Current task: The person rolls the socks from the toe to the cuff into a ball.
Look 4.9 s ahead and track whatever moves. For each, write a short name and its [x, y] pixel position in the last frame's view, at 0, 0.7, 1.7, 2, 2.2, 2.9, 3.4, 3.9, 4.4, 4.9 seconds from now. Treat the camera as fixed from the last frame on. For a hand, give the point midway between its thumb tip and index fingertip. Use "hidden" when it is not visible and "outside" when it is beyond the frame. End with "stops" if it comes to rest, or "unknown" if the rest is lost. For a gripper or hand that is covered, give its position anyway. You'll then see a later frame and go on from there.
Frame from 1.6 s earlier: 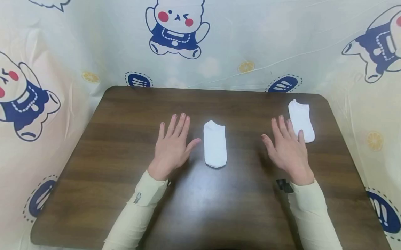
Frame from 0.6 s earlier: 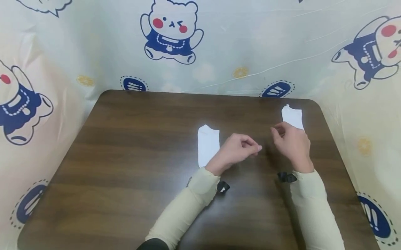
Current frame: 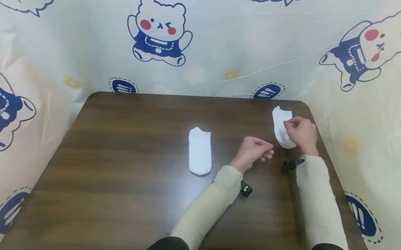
white ankle sock: [283, 127] [283, 127] [285, 122] [283, 124] [278, 125] [261, 129] [249, 133] [237, 136] [219, 141] [200, 146]
left hand: [267, 147] [276, 144] [279, 137] [271, 138] [264, 139] [247, 146] [233, 149] [220, 155] [203, 162] [185, 167]
right hand: [283, 121] [291, 115] [287, 110] [286, 109] [283, 109] [266, 108] [255, 112] [242, 114] [224, 119] [205, 122]

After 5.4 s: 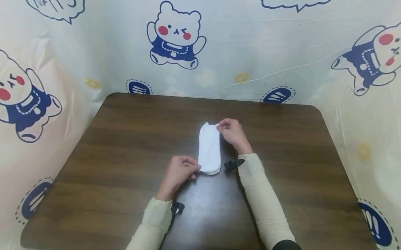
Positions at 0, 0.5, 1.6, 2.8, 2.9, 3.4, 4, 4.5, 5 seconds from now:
left hand: [193, 167] [193, 168] [194, 164] [200, 169] [201, 168] [199, 162] [198, 162] [198, 166] [199, 167]
right hand: [212, 127] [211, 131] [214, 145] [210, 169] [210, 168] [212, 163] [212, 162] [211, 166] [211, 167]

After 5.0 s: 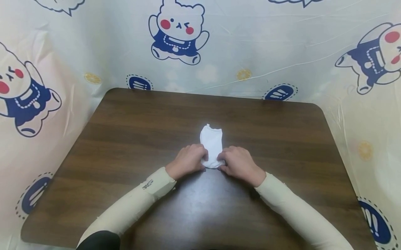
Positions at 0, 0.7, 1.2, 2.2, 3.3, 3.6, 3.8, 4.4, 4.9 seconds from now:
left hand: [200, 164] [199, 159] [197, 158] [201, 159] [200, 153] [199, 151] [199, 151] [200, 158] [201, 156]
right hand: [212, 165] [213, 159] [214, 157] [213, 160] [213, 154] [213, 153] [213, 152] [211, 159] [214, 155]

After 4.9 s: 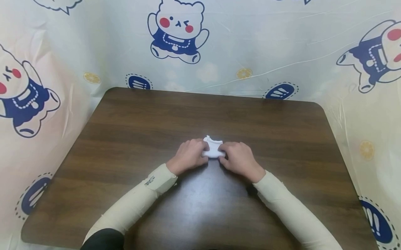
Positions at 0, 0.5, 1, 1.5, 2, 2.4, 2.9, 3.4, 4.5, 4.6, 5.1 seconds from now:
white ankle sock: [214, 149] [215, 154] [211, 160] [211, 160] [212, 160] [214, 153] [217, 150] [222, 142] [226, 139] [226, 139] [225, 143]
white ankle sock: [214, 151] [215, 154] [211, 160] [211, 160] [212, 160] [214, 153] [217, 150] [222, 142] [226, 139] [226, 139] [225, 143]
left hand: [201, 155] [203, 151] [201, 152] [203, 161] [203, 160] [205, 154] [208, 149] [212, 146] [214, 139] stops
right hand: [214, 154] [216, 152] [213, 156] [210, 162] [211, 163] [214, 156] [217, 147] [221, 134] [223, 138] stops

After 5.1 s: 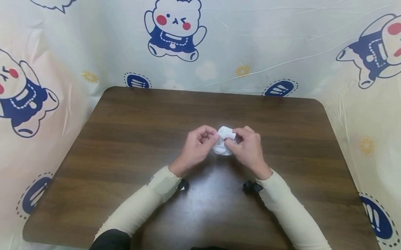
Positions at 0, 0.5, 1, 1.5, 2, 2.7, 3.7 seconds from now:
white ankle sock: [224, 141] [218, 154] [216, 151] [220, 144] [224, 141] [230, 127] [227, 129]
white ankle sock: [224, 141] [218, 154] [216, 151] [220, 144] [224, 141] [230, 127] [227, 129]
left hand: [213, 137] [214, 142] [211, 140] [210, 140] [210, 143] [211, 138] [210, 126]
right hand: [223, 137] [216, 152] [215, 143] [220, 141] [222, 138] [229, 125] [225, 123]

